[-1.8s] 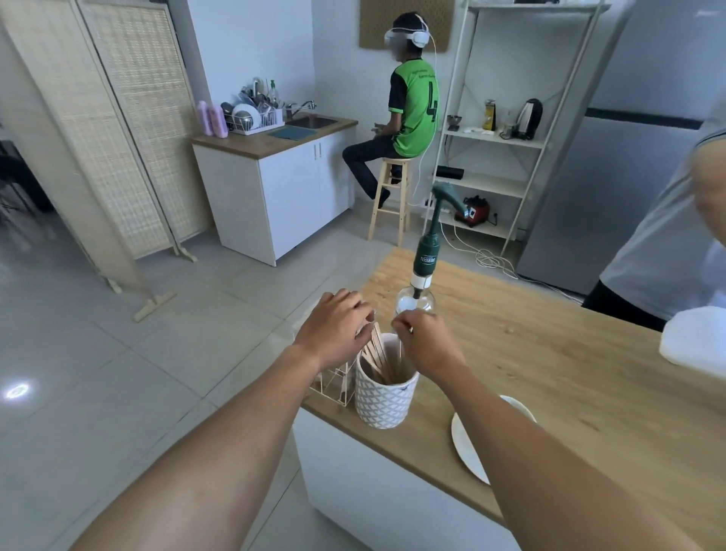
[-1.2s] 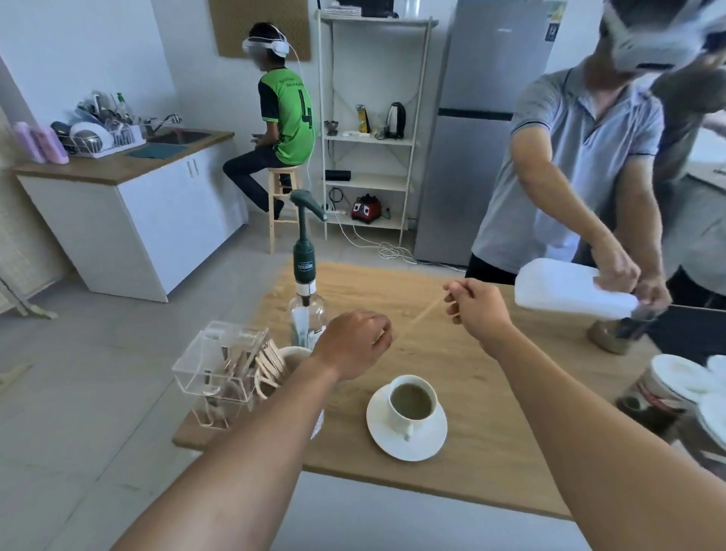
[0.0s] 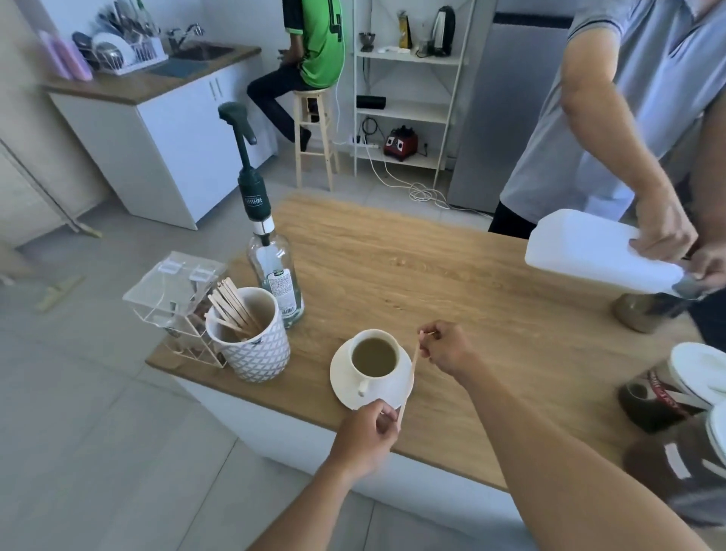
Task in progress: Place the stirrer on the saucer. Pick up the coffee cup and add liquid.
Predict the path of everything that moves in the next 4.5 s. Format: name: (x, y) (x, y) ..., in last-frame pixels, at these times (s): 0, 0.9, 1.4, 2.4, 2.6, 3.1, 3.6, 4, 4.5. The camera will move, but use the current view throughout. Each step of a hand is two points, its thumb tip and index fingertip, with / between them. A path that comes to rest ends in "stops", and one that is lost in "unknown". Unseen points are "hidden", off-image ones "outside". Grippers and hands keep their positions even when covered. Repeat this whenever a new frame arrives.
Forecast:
wooden stirrer: (410, 381) (402, 385) (389, 398) stops
white coffee cup: (374, 360) (374, 360) (374, 360) (374, 360) (374, 360) (371, 361) (372, 360) (371, 359) (373, 340)
left hand: (398, 424)/(397, 428) (396, 425)/(389, 417) (367, 406)/(368, 413) (334, 373)/(338, 369) (334, 373)/(341, 352) (342, 367)/(346, 325) (352, 379)/(355, 329) (360, 377)/(361, 333) (366, 366)/(367, 319)
right hand: (425, 337)/(419, 338) (409, 348)/(407, 347) (427, 346)/(421, 341) (397, 384)/(389, 392) (388, 388)/(401, 378) (372, 384)/(405, 344) (362, 386)/(390, 338) (360, 385)/(387, 340) (358, 372)/(382, 326)

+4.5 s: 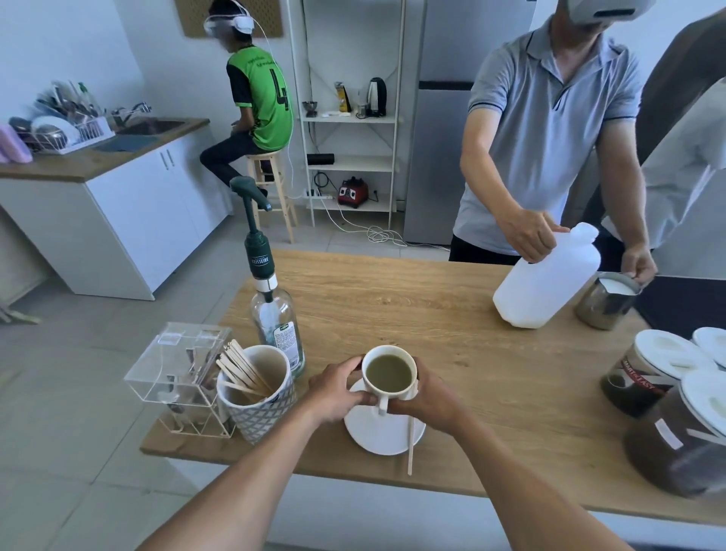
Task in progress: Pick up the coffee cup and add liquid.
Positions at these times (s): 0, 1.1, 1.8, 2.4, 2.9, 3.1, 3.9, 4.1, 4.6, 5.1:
white coffee cup: (389, 376) (338, 311) (296, 273) (278, 257) (286, 257) (288, 257) (283, 252) (283, 254) (290, 251) (294, 255)
left hand: (388, 403)/(376, 358) (254, 279)/(255, 273) (256, 131)/(268, 170) (258, 177)/(267, 200) (252, 176)/(259, 200) (253, 175)/(256, 199) (257, 188)/(254, 209) (252, 191)/(252, 210) (258, 185)/(254, 207) (229, 152)/(249, 161)
right hand: (380, 410)/(392, 362) (321, 346)/(346, 303) (269, 302)/(310, 269) (249, 282)/(294, 252) (255, 280)/(303, 255) (255, 278)/(304, 252) (249, 276)/(297, 246) (250, 278)/(298, 248) (259, 275)/(306, 247) (266, 281)/(309, 248)

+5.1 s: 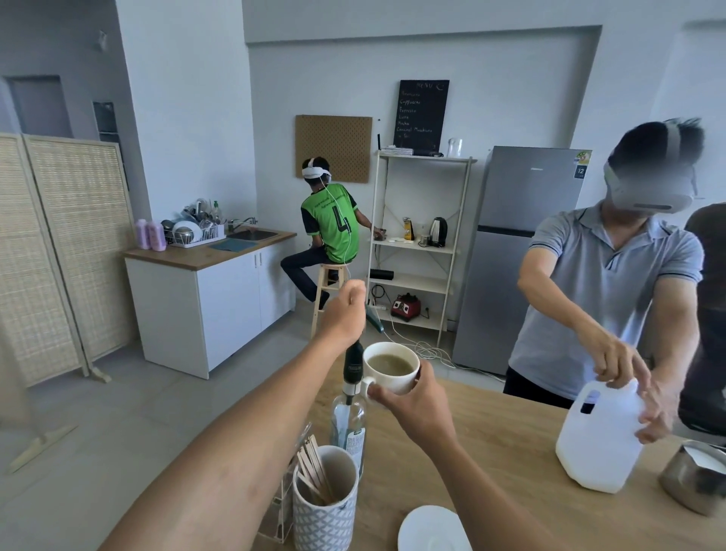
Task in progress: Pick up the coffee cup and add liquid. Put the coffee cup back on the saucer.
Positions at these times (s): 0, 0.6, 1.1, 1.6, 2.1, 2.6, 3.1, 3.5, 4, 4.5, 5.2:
white coffee cup: (390, 369) (420, 384) (460, 423) (482, 462) (470, 502) (457, 521) (451, 533) (446, 536) stops
left hand: (358, 286)/(366, 292) (372, 396)/(375, 407) (441, 443)/(447, 415) (466, 482)/(470, 446) (452, 530)/(457, 486) outside/(445, 503) outside/(434, 515) outside/(430, 514) outside/(424, 513) outside/(412, 515) outside/(414, 533)
right hand: (369, 388)/(402, 365) (399, 405)/(430, 379) (444, 447)/(468, 414) (468, 493)/(489, 454) (457, 543)/(476, 489) outside/(462, 508) outside/(456, 519) outside/(449, 520) outside/(456, 521) outside outside

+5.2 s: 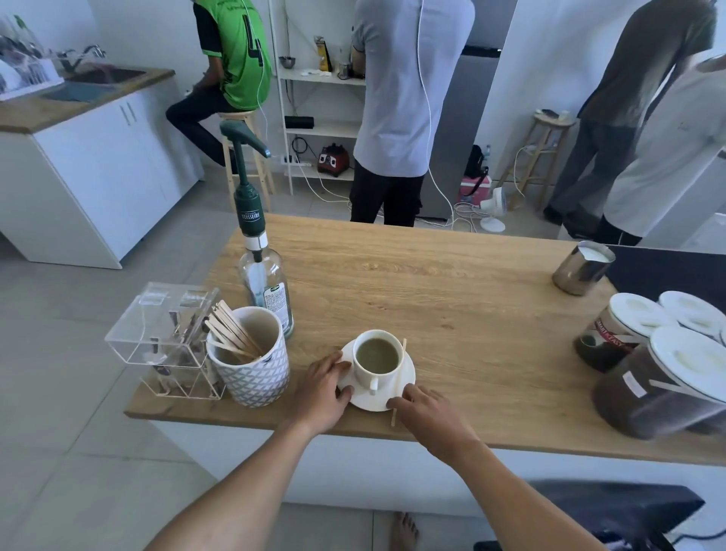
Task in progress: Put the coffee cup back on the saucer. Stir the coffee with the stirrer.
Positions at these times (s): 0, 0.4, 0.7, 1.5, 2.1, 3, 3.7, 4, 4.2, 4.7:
wooden stirrer: (399, 382) (401, 384) (421, 387) (435, 325) (416, 329) (391, 316) (399, 314) (400, 314) (404, 316) (407, 319)
left hand: (351, 385)/(348, 361) (351, 387)/(350, 362) (362, 398)/(351, 370) (380, 393)/(373, 393) (377, 391)/(376, 392) stops
right hand: (417, 418)/(392, 403) (418, 435)/(392, 414) (418, 430)/(403, 424) (471, 307)/(462, 315) (419, 333)/(416, 334) (411, 322)/(399, 335) (417, 318)/(407, 330) (415, 321)/(404, 331) (414, 322)/(405, 335) (413, 325)/(404, 339)

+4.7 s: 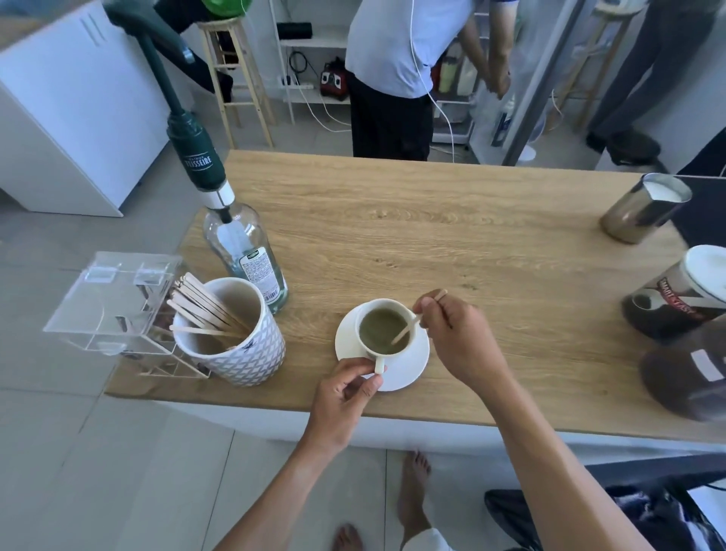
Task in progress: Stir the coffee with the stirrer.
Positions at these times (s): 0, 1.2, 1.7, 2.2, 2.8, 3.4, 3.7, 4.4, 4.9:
wooden stirrer: (419, 318) (417, 309) (412, 310) (407, 317) (412, 319) (422, 327) (424, 329) (428, 329) (433, 329)
right hand: (428, 298)/(415, 315) (426, 292)/(412, 307) (422, 292)/(410, 308) (418, 297)/(406, 314) (428, 304)/(411, 316) (450, 314)/(432, 324) (450, 314)/(431, 322) (452, 312)/(433, 322) (456, 315)/(439, 322)

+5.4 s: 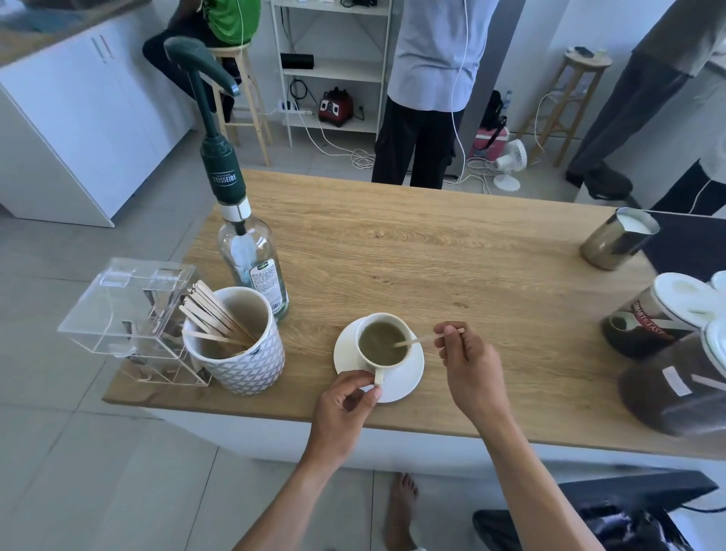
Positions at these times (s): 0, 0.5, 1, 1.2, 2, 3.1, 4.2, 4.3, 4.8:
wooden stirrer: (430, 337) (427, 334) (423, 336) (424, 334) (412, 338) (417, 339) (421, 328) (406, 323) (414, 318)
right hand: (449, 330)/(431, 335) (445, 328)/(430, 332) (443, 330)/(427, 334) (444, 327)/(428, 333) (438, 321)/(421, 330) (432, 324)/(418, 332) (436, 310)/(424, 320) (423, 313)/(411, 321) (429, 306)/(416, 314)

